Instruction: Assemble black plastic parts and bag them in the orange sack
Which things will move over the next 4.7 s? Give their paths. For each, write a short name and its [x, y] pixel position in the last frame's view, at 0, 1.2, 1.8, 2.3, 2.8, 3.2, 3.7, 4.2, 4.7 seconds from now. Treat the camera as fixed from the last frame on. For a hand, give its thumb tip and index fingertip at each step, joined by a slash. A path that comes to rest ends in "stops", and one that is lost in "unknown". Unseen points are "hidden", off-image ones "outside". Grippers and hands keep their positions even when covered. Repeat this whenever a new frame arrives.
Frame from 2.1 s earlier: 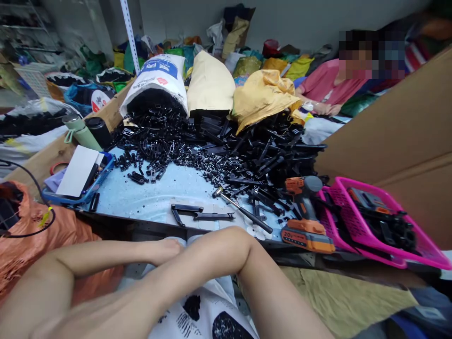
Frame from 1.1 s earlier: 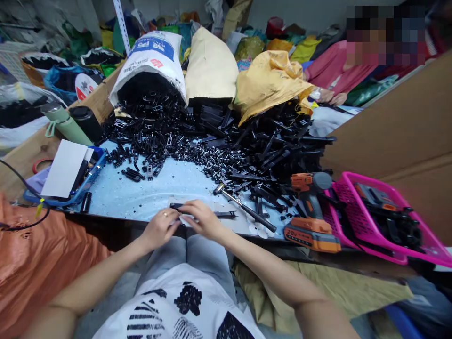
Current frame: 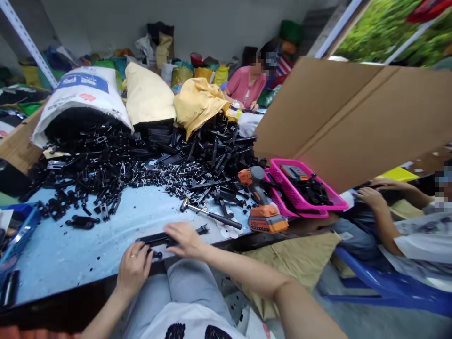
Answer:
black plastic channel bracket: [155, 240] [172, 278] [146, 200] [144, 203] stops
black plastic lever arm: [191, 234] [183, 281] [150, 198] [144, 199] stops
black plastic channel bracket: hidden hidden hidden hidden [166, 194] [168, 231] [168, 224] [172, 224] [176, 229]
small black plastic link: hidden hidden hidden hidden [87, 185] [150, 227] [158, 227] [160, 224] [165, 233]
left hand: [152, 252]/[152, 247] [152, 293]/[175, 260] [152, 201]/[146, 192] [86, 184]/[80, 187] [91, 187]/[88, 186] [149, 226]/[152, 218] [159, 231]/[160, 219] [158, 226]/[164, 226] [163, 237]/[164, 247]
right hand: [164, 257]/[163, 231] [165, 259]/[153, 246] [151, 161]/[150, 156] [149, 158]/[149, 155] [157, 191]/[161, 191] [163, 215]/[159, 208] [163, 232]/[156, 217] [168, 221]/[162, 208] [172, 225]/[165, 214]

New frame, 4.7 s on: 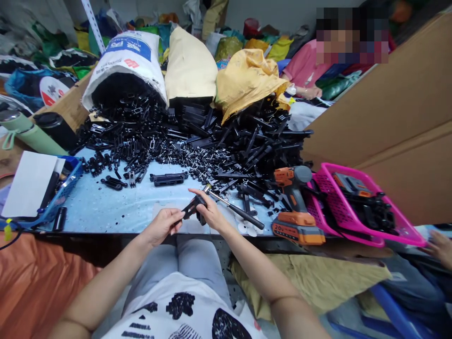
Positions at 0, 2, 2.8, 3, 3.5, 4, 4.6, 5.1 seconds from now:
black plastic channel bracket: [200, 209] [388, 197] [244, 156] [185, 205] [178, 202] [185, 200] [188, 199] [188, 207]
small black plastic link: hidden hidden hidden hidden hidden [166, 190] [176, 198] [180, 205]
left hand: [187, 213]/[185, 223] [198, 235]/[199, 225] [182, 218]/[185, 214] [153, 195]/[155, 192] [144, 159]/[140, 159] [170, 191]/[172, 184] [177, 198]/[182, 190] [176, 210]/[184, 198]
right hand: [197, 205]/[191, 193] [351, 187]/[359, 189] [235, 157]/[232, 149] [166, 212]/[167, 196] [177, 207]/[174, 197] [184, 183]/[181, 179] [186, 204]/[182, 187] [186, 216]/[180, 197]

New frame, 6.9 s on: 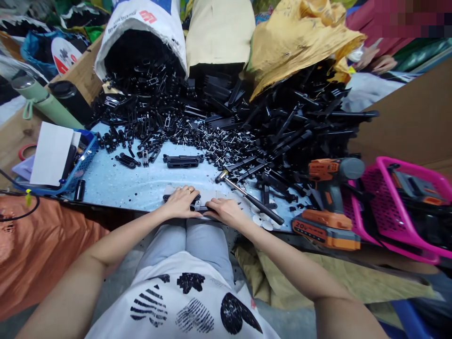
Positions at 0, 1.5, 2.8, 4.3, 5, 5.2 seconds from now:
black plastic channel bracket: [181, 199] [189, 196] [189, 199] [212, 268] [183, 174] [182, 168]
black plastic lever arm: [210, 209] [219, 203] [221, 201] [217, 272] [184, 170] [183, 165]
left hand: [203, 217]/[199, 197] [174, 159]/[173, 155] [201, 214]/[202, 195] [189, 288]/[208, 274] [196, 180]/[194, 163] [198, 173]/[195, 155]
right hand: [205, 213]/[209, 209] [219, 139]/[221, 135] [204, 204]/[200, 195] [225, 296]/[199, 249] [238, 123]/[242, 115] [218, 114]/[223, 108]

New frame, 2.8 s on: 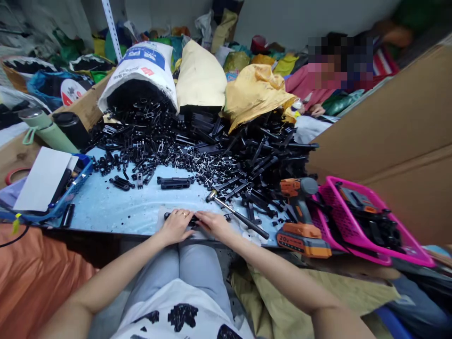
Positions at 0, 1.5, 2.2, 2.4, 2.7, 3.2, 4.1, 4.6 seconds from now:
black plastic channel bracket: [182, 218] [210, 283] [176, 195] [175, 189] stops
black plastic lever arm: [212, 219] [215, 287] [176, 191] [176, 186] [176, 186] [176, 186] hidden hidden
black plastic channel bracket: hidden hidden hidden hidden hidden [223, 143] [194, 219] [194, 211]
small black plastic link: hidden hidden hidden hidden hidden hidden [179, 215] [187, 208]
left hand: [194, 233]/[194, 214] [191, 303]/[207, 289] [188, 200]/[186, 184] [189, 193]/[186, 177] [159, 162]/[154, 155] [144, 152]/[143, 150] [184, 216]/[184, 203] [186, 212]/[189, 198]
right hand: [197, 223]/[193, 215] [224, 307]/[197, 265] [221, 152]/[223, 145] [205, 144]/[208, 139] [207, 135]/[207, 136] [223, 140]/[218, 145] [193, 210]/[187, 198] [192, 217]/[190, 198]

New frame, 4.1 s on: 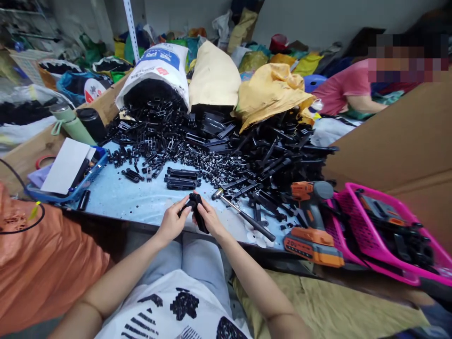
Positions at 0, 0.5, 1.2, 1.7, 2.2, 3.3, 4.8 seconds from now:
black plastic channel bracket: [199, 213] [199, 204] [196, 217] [187, 213] [180, 215] [190, 211] [187, 212]
small black plastic link: [185, 206] [192, 200] hidden hidden hidden [182, 221] [180, 222]
black plastic lever arm: hidden hidden hidden [242, 168] [204, 226] [212, 221] [209, 220]
left hand: [189, 208]/[191, 196] [192, 203]/[195, 191] [190, 215]/[199, 213] [188, 215]/[191, 208] [202, 233]/[198, 213] [191, 162]/[192, 162] [175, 210]/[179, 206]
right hand: [198, 203]/[194, 192] [197, 209]/[197, 191] [261, 166]/[259, 160] [243, 176]/[242, 171] [204, 229]/[209, 226] [213, 219]/[214, 212] [209, 212]/[208, 211]

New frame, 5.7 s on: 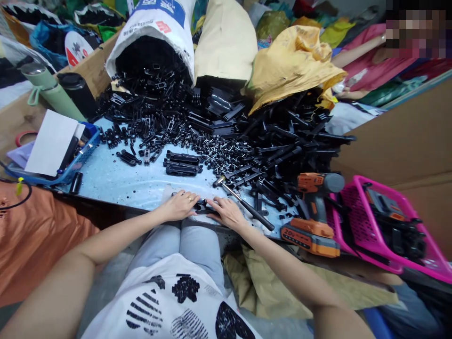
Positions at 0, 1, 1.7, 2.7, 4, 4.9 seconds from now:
black plastic channel bracket: [189, 202] [189, 209] [185, 184] [178, 171] stops
black plastic lever arm: [210, 209] [209, 215] [188, 182] hidden hidden hidden
black plastic channel bracket: hidden hidden hidden [195, 190] [203, 199] [200, 189]
small black plastic link: hidden hidden hidden [149, 184] [187, 191] [193, 186]
left hand: [198, 215]/[201, 199] [193, 204]/[181, 207] [189, 190]/[192, 181] [144, 190]/[148, 187] [190, 196]/[187, 190] [191, 189]/[195, 178]
right hand: [209, 217]/[208, 201] [213, 222]/[221, 219] [208, 131]/[211, 122] [195, 198]/[194, 182] [204, 185]/[198, 184] [195, 194]/[196, 176]

